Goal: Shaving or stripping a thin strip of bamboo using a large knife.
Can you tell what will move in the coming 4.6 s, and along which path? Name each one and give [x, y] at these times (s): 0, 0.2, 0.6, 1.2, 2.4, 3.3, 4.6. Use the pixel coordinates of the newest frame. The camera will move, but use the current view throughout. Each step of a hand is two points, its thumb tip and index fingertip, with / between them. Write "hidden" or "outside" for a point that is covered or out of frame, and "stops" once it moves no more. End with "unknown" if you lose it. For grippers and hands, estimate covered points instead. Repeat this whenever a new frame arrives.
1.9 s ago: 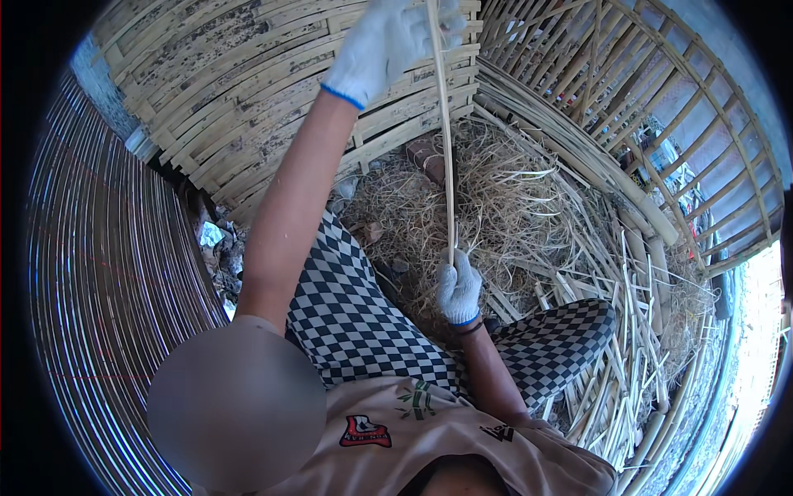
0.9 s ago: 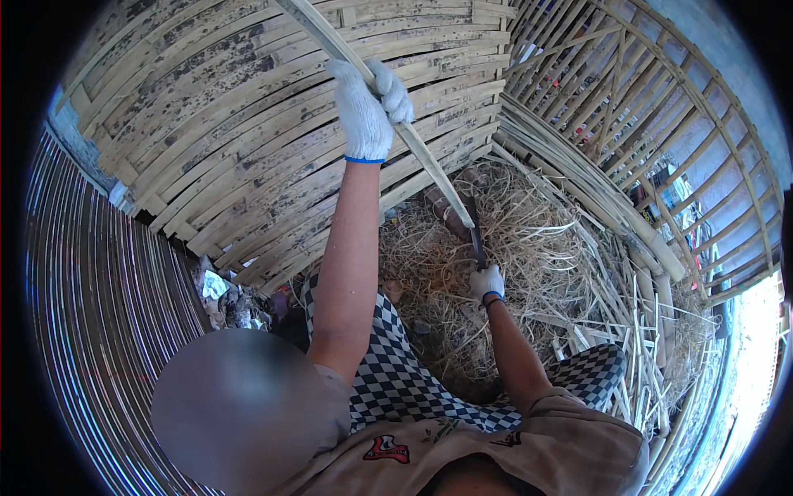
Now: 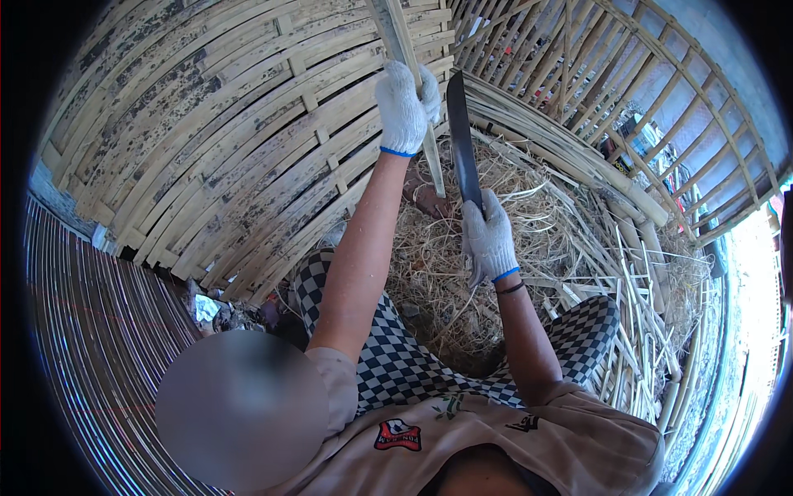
large knife: [466, 167] [459, 163] [447, 147] [437, 147] [440, 179] [456, 225] [435, 153]
left hand: [389, 56]/[428, 93] [406, 61]/[434, 99] [407, 56]/[437, 95] [396, 53]/[423, 90] [373, 56]/[405, 91] [401, 57]/[416, 70] [411, 58]/[415, 82]
right hand: [467, 206]/[467, 202] [467, 200]/[469, 190] [456, 178]/[463, 169] [439, 176]/[449, 171] [447, 212]/[451, 205] [458, 248]/[458, 250] [432, 184]/[438, 183]

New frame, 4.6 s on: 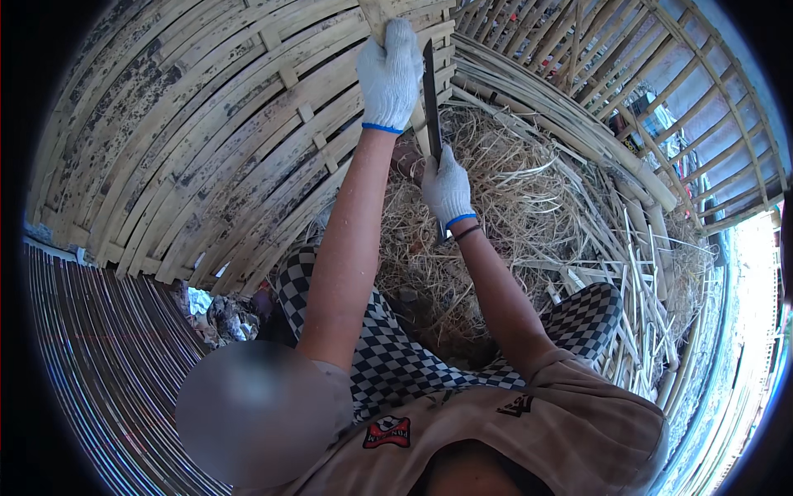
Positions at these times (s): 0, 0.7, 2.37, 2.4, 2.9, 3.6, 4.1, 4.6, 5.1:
bamboo strip: [394, 64] [332, 54] [405, 107] [406, 100] [425, 95] [446, 94] [450, 99] [450, 97] [435, 99]
large knife: [434, 130] [443, 190] [479, 239] stops
left hand: [404, 22]/[410, 49] [327, 20]/[347, 52] [372, 36]/[393, 17] [385, 44]/[399, 30] [420, 81]/[411, 54] [471, 142]/[477, 94] [475, 130]/[471, 116] [467, 118]/[463, 108] [461, 101]/[445, 80]
right hand: [431, 162]/[437, 160] [439, 212]/[449, 209] [459, 280]/[471, 263] [458, 280]/[469, 266] [464, 274]/[473, 272] [473, 274]/[474, 272] [470, 279]/[469, 266] [473, 274]/[460, 273] [448, 285]/[458, 267]

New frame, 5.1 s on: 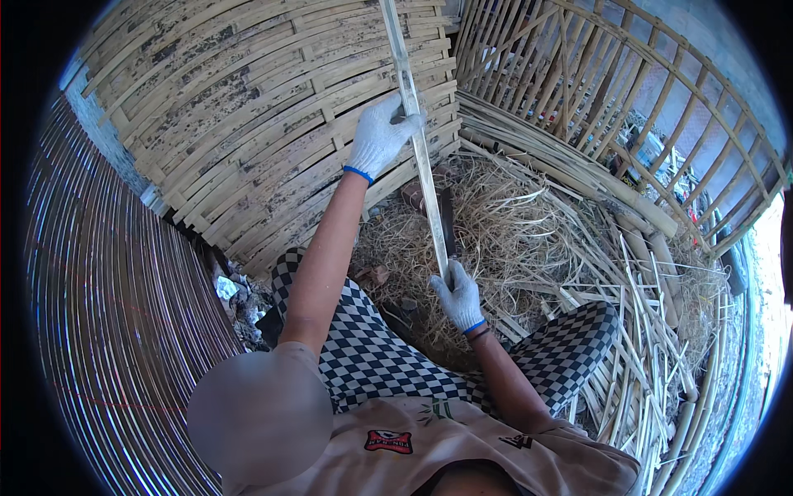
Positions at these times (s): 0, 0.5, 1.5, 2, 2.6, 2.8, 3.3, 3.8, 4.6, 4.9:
bamboo strip: [415, 124] [415, 123] [606, 158] hidden hidden hidden hidden hidden hidden hidden
bamboo strip: hidden hidden hidden hidden hidden hidden [550, 132] [373, 100] [373, 178] [372, 171]
left hand: [424, 119]/[418, 110] [419, 115]/[418, 111] [381, 204]/[376, 196] [383, 202]/[373, 196] [383, 202]/[376, 200] [374, 201]/[370, 196] [464, 158]/[460, 120] [312, 65]/[342, 63] [220, 122]/[227, 127] [224, 112]/[234, 103]
right hand: [434, 277]/[444, 264] [440, 276]/[441, 266] [640, 290]/[648, 287] [647, 172]/[658, 164] [608, 338]/[611, 336] [630, 319]/[631, 319] [596, 178]/[597, 159] [473, 170]/[488, 128] [527, 248]/[542, 232] [527, 246]/[529, 234]

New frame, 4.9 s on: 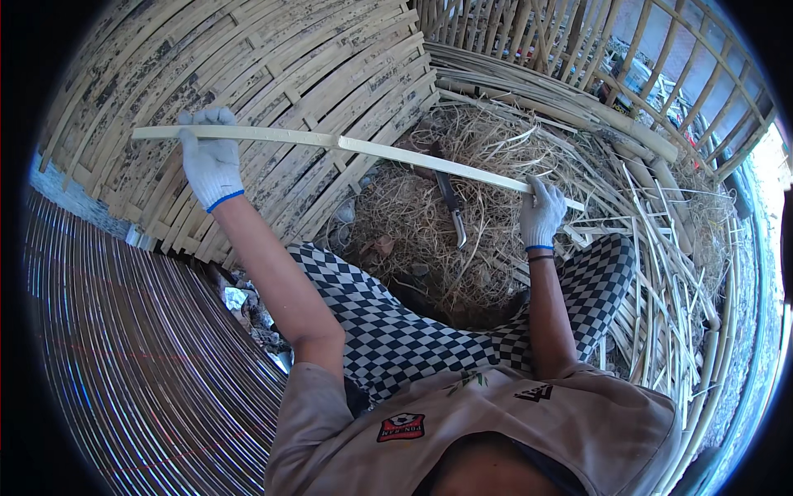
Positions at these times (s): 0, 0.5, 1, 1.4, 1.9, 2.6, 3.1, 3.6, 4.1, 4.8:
large knife: [447, 192] [447, 192] [446, 187] [446, 187] [454, 177] [460, 123] [424, 109] [407, 89] [413, 96] [404, 107]
bamboo strip: [349, 144] [307, 123] [246, 143] [265, 105] [252, 99] [302, 66] [351, 49] [368, 52] [377, 60] [363, 66]
left hand: [179, 129]/[188, 115] [208, 94]/[237, 90] [129, 161]/[183, 155] [202, 109]/[256, 115] [172, 98]/[227, 117] [270, 40]/[307, 48] [303, 7]/[356, 35] outside/[351, 26] [301, 1]/[354, 35] [279, 15]/[333, 45]
right hand: [531, 190]/[531, 177] [481, 202]/[490, 185] [448, 228]/[461, 213] [451, 229]/[464, 218] [454, 202]/[462, 204] [465, 165]/[465, 161] [438, 125]/[439, 113] [418, 111]/[429, 94] [427, 120]/[436, 109] [422, 135]/[432, 134]

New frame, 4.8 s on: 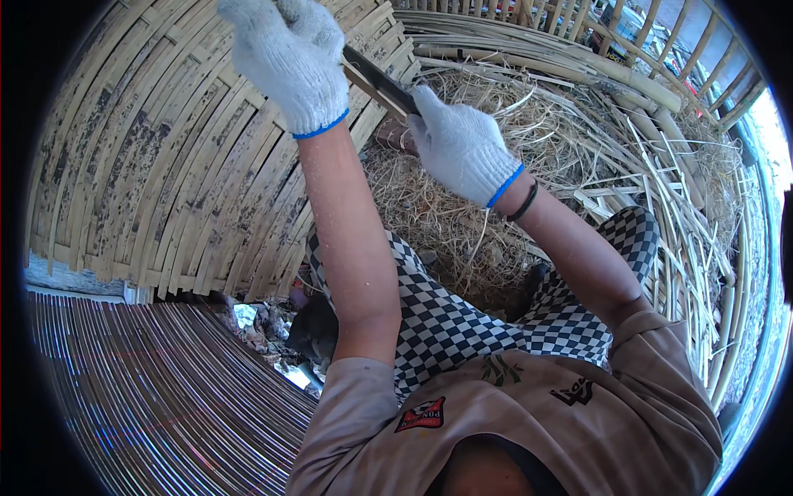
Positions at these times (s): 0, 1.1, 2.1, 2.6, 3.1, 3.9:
large knife: [389, 89] [369, 103] [399, 126] [380, 121] [369, 134] [355, 134]
bamboo strip: [328, 55] [278, 87] [258, 110] [261, 106] [258, 106] [253, 113]
left hand: [200, 19]/[283, 36] [166, 80]/[227, 61] [125, 134]/[181, 124] [123, 123]/[183, 125] [125, 117]/[181, 123] [120, 133]/[177, 127]
right hand: [418, 122]/[429, 117] [411, 141]/[415, 133] [428, 160]/[432, 152] [419, 159]/[423, 148] [423, 171]/[426, 162] [415, 174]/[421, 166]

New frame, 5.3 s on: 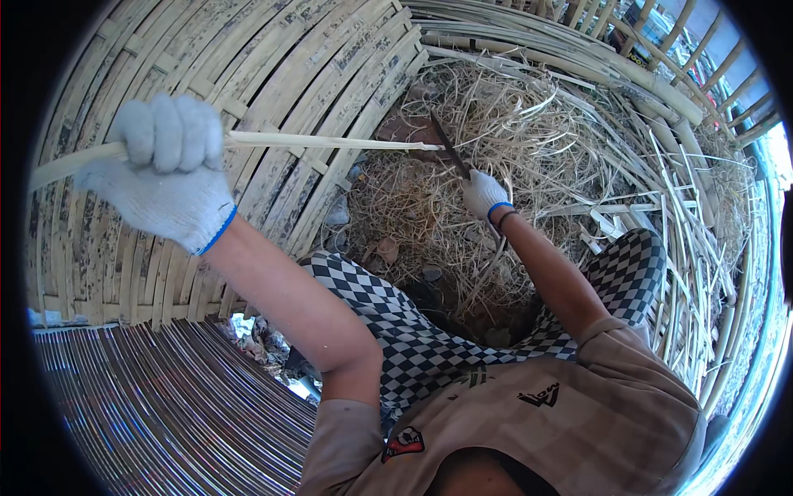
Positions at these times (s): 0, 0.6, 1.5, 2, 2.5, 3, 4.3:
large knife: [455, 157] [364, 105] [327, 106] [312, 103] [340, 107] [373, 122] [413, 143]
bamboo strip: [233, 139] [205, 131] [239, 116] [234, 126] [262, 133] [271, 128] [243, 140]
left hand: [70, 191]/[139, 175] [86, 207]/[202, 137] [86, 196]/[197, 136] [97, 194]/[191, 140] [85, 224]/[189, 159] [80, 232]/[179, 168] [73, 245]/[149, 184]
right hand: [467, 182]/[471, 180] [418, 174]/[430, 159] [376, 184]/[390, 168] [369, 182]/[383, 164] [394, 187]/[401, 165] [398, 186]/[406, 173] [429, 171]/[432, 161]

